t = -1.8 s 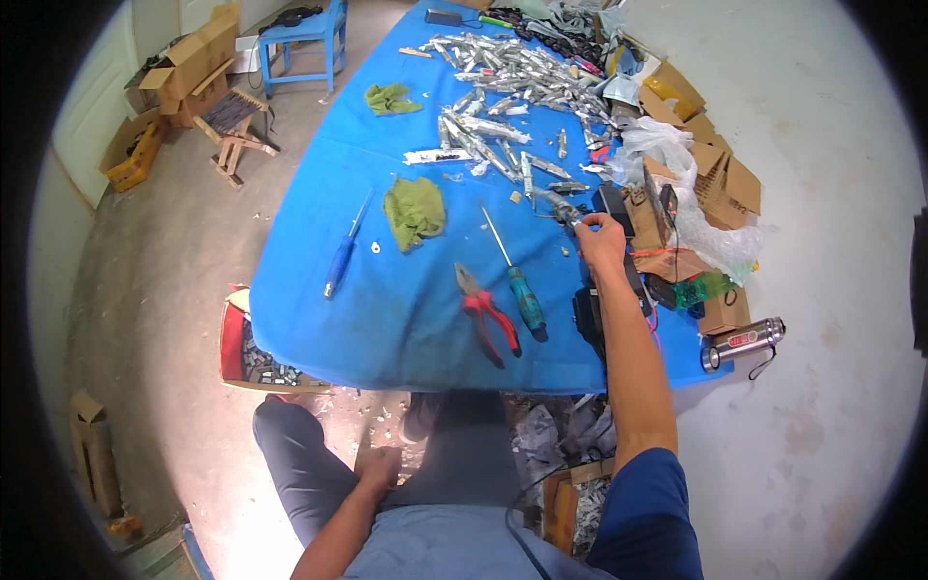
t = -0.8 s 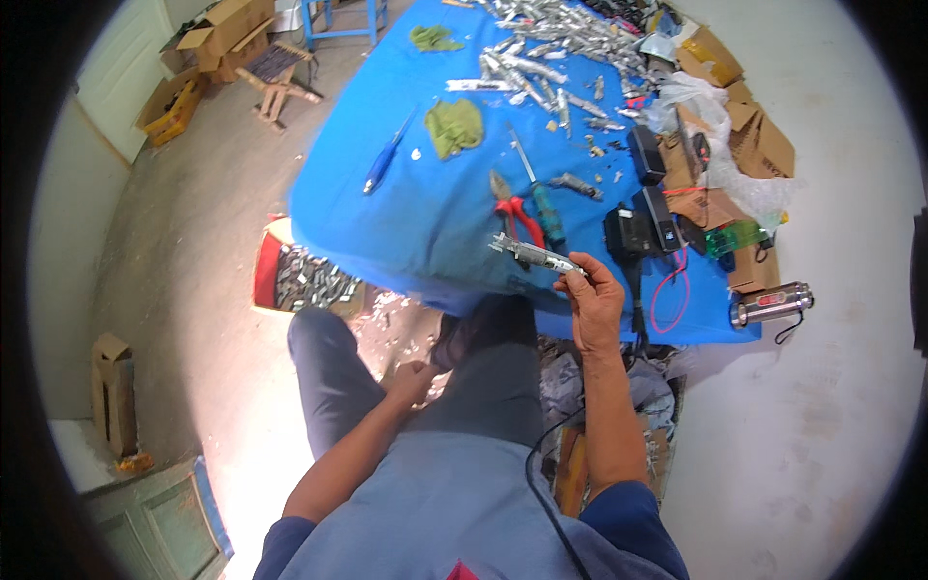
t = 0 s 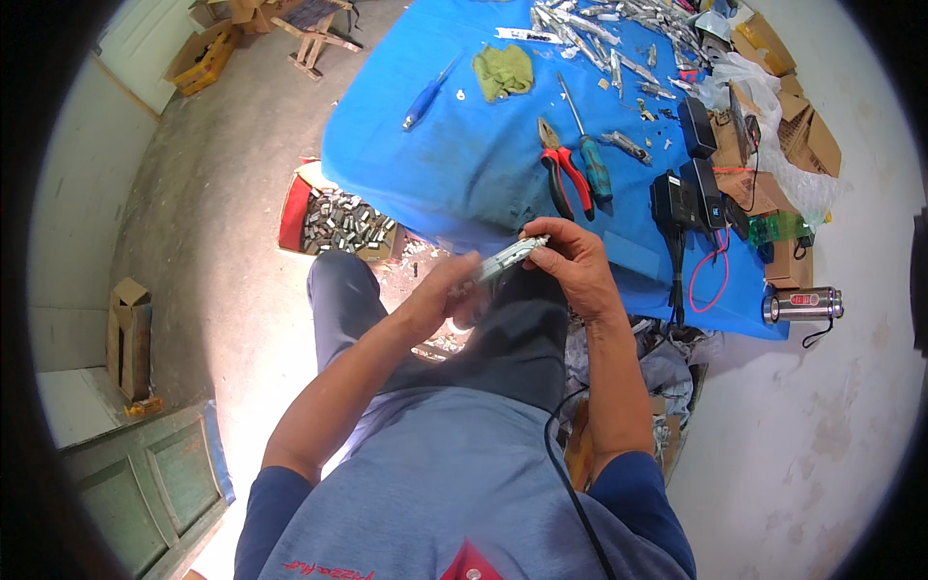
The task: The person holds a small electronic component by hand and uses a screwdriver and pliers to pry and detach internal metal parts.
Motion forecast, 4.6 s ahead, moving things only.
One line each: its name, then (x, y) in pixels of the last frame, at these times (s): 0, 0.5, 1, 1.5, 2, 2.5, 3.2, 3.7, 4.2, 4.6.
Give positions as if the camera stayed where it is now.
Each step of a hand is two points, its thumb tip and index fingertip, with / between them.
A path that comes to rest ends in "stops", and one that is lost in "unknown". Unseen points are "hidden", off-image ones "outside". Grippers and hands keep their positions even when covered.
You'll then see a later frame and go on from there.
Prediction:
small silver-white electronic component with hinged strip: (505, 260) (521, 246) (508, 250) (507, 271) (508, 319) (498, 326) (498, 339) (486, 343) (491, 358) (496, 370)
left hand: (472, 254)/(479, 288) (504, 263)/(500, 302) (499, 257)/(511, 297) (492, 257)/(523, 298) (469, 277)/(482, 322) (466, 294)/(473, 322) (483, 339)/(489, 366) (477, 347)/(483, 375) (478, 355)/(483, 383) (493, 369)/(502, 393)
right hand: (534, 252)/(528, 230) (548, 232)/(547, 206) (520, 238)/(520, 232) (518, 253)/(514, 241) (504, 299)/(491, 297) (503, 296)/(489, 303) (500, 340)/(497, 335) (502, 329)/(500, 332) (515, 353)/(511, 354) (511, 373)/(512, 364)

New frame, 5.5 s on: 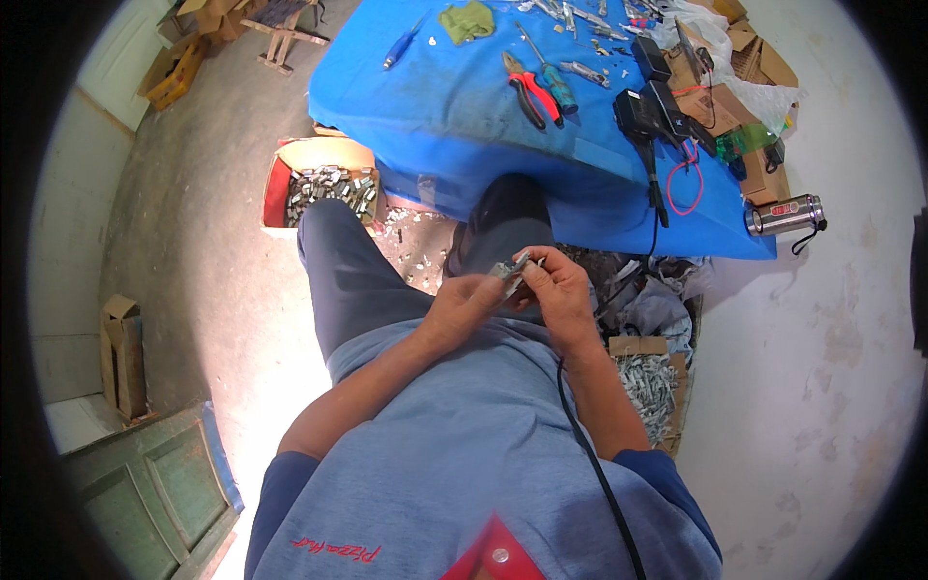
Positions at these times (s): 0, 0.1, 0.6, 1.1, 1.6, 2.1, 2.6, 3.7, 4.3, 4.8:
small silver-white electronic component with hinged strip: (502, 274) (503, 276) (471, 254) (464, 267) (452, 285) (455, 275) (459, 294) (463, 296) (460, 297) (468, 296)
left hand: (494, 282)/(498, 305) (497, 283)/(499, 309) (458, 249)/(475, 289) (463, 251)/(473, 283) (465, 252)/(463, 281) (474, 257)/(467, 281) (472, 250)/(469, 277) (473, 246)/(472, 277) (466, 245)/(465, 272) (477, 251)/(478, 284)
right hand: (526, 263)/(516, 261) (525, 266)/(514, 263) (523, 266)/(521, 266) (522, 272)/(521, 274) (506, 286)/(500, 274) (485, 346)/(482, 330) (477, 322)/(472, 312) (483, 334)/(478, 323) (474, 331)/(470, 316) (493, 321)/(483, 313)

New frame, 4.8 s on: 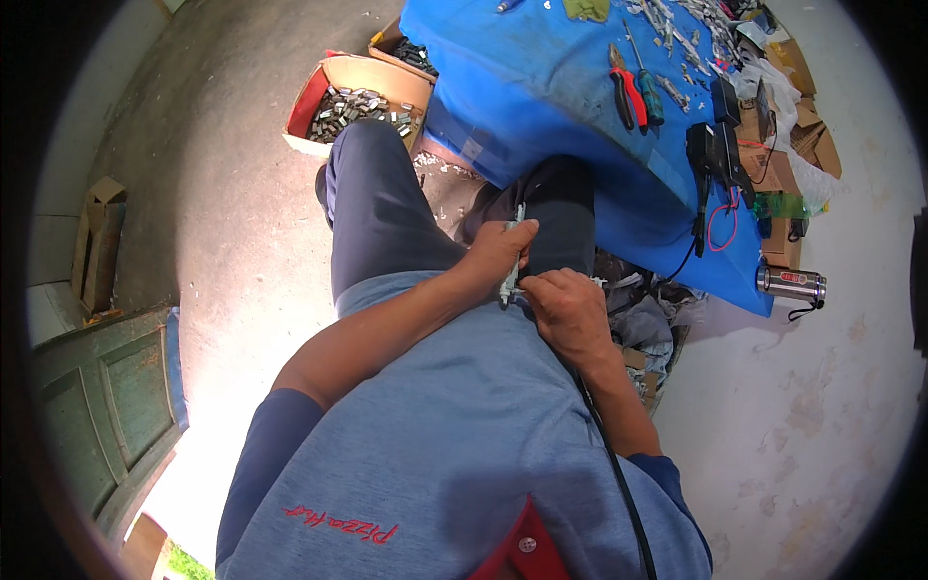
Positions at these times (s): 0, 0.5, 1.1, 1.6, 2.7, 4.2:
small silver-white electronic component with hinged strip: (513, 264) (520, 233) (502, 257) (500, 253) (541, 252) (549, 240)
left hand: (533, 222)/(525, 255) (538, 232)/(526, 256) (520, 208)/(510, 240) (517, 201)/(510, 236) (551, 282)/(542, 279) (516, 219)/(530, 250)
right hand: (534, 296)/(528, 285) (526, 301)/(526, 301) (518, 297)/(514, 287) (520, 288)/(520, 277) (571, 231)/(564, 215) (596, 219)/(591, 212)

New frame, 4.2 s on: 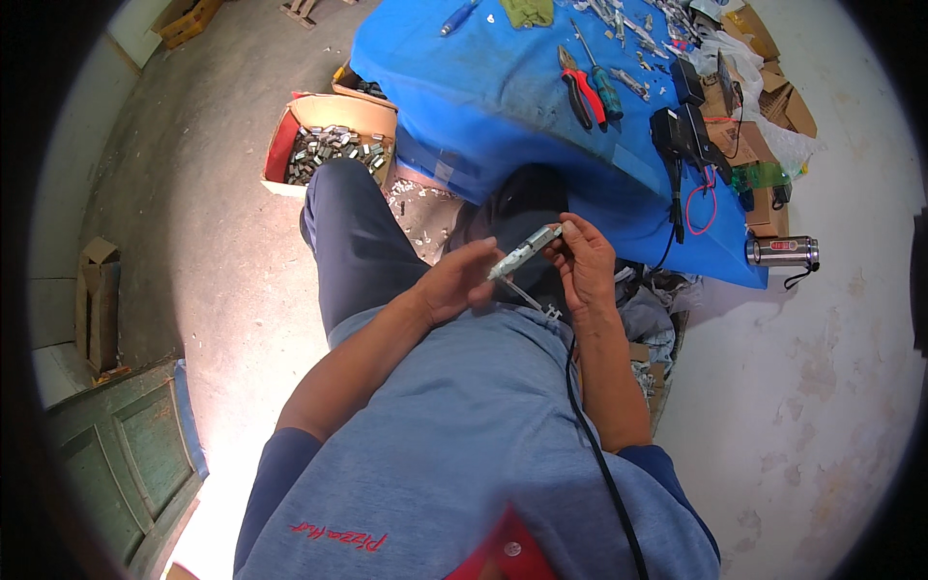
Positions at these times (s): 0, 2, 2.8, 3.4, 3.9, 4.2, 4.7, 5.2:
small silver-white electronic component with hinged strip: (523, 252) (527, 230) (530, 126) (519, 111) (514, 120) (512, 120) (531, 121) (533, 133)
teal-handled screwdriver: (597, 70) (597, 70) (601, 70) (604, 117) (602, 154) (620, 173) (607, 135) (599, 166)
left hand: (488, 237)/(506, 265) (512, 244)/(518, 266) (517, 135)/(523, 162) (505, 118)/(514, 145) (490, 118)/(509, 144) (490, 117)/(508, 142) (510, 119)/(530, 150) (523, 128)/(545, 153)
right hand: (568, 224)/(563, 217) (568, 213)/(560, 202) (598, 87)/(607, 87) (614, 134)/(609, 128) (615, 179)/(614, 160) (636, 201)/(636, 174) (609, 155)/(605, 150) (564, 182)/(570, 181)

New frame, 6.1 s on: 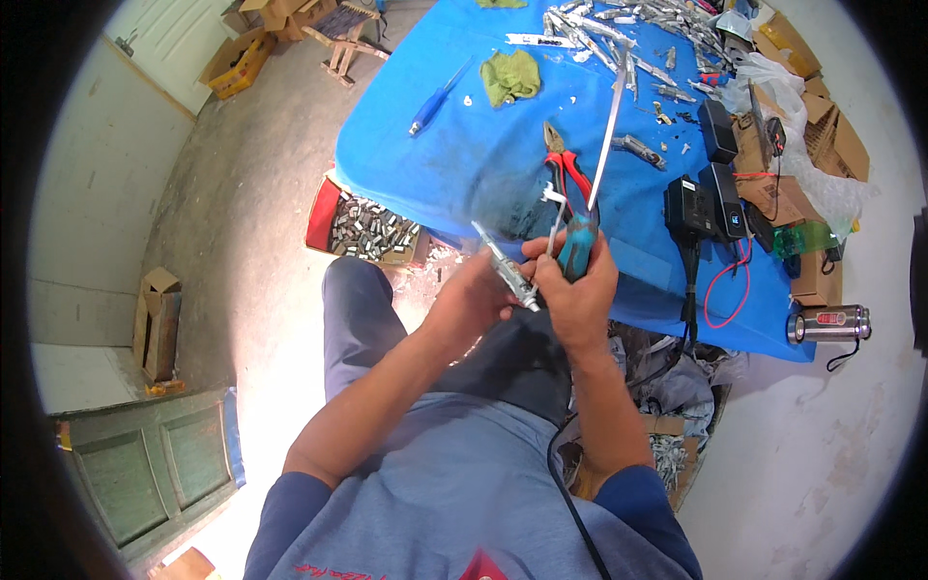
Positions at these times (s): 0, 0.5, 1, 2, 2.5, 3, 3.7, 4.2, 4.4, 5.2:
small silver-white electronic component with hinged strip: (509, 271) (506, 236) (502, 217) (512, 222) (515, 213) stops
teal-handled screwdriver: (586, 220) (517, 130) (507, 118) (500, 132) (558, 118) (627, 296) (622, 289) (623, 296) (621, 293) (622, 277)
left hand: (486, 246)/(521, 264) (479, 227)/(491, 249) (462, 216)/(484, 235) (480, 230)/(498, 248) (483, 218)/(493, 238) (487, 222)/(502, 241) (496, 224)/(512, 253) stops
right hand: (542, 256)/(554, 238) (518, 185)/(513, 170) (506, 164)/(503, 158) (508, 176)/(506, 164) (547, 152)/(549, 136) (645, 326)/(644, 292) (640, 319)/(635, 291) (643, 324)/(637, 294) (644, 321)/(638, 292) (644, 306)/(634, 277)

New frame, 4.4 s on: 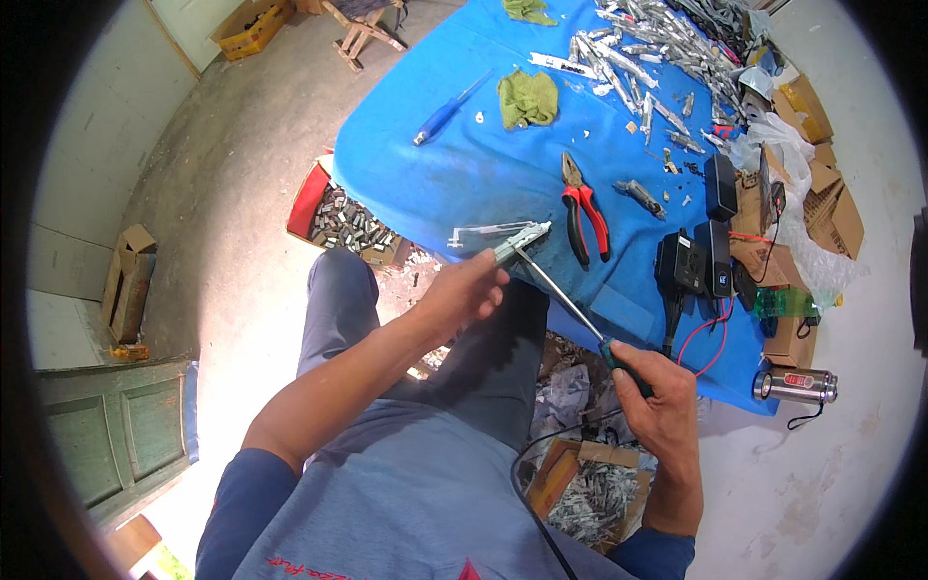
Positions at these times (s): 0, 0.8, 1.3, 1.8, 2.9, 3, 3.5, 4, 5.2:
teal-handled screwdriver: (605, 345) (608, 329) (604, 330) (603, 327) (616, 316) (616, 317) (610, 331) (620, 328) (611, 332)
left hand: (488, 250)/(502, 283) (484, 246)/(502, 283) (481, 240)/(502, 274) (492, 246)/(493, 297) (493, 246)/(487, 297) (492, 245)/(485, 297) (496, 246)/(486, 300) (498, 243)/(488, 294) (499, 240)/(493, 297)
right hand: (622, 375)/(621, 346) (625, 360)/(620, 331) (624, 364)/(616, 335) (617, 356)/(614, 328) (636, 354)/(628, 323) (637, 351)/(626, 323) (626, 350)/(620, 332) (635, 351)/(632, 328) (628, 368)/(620, 338)

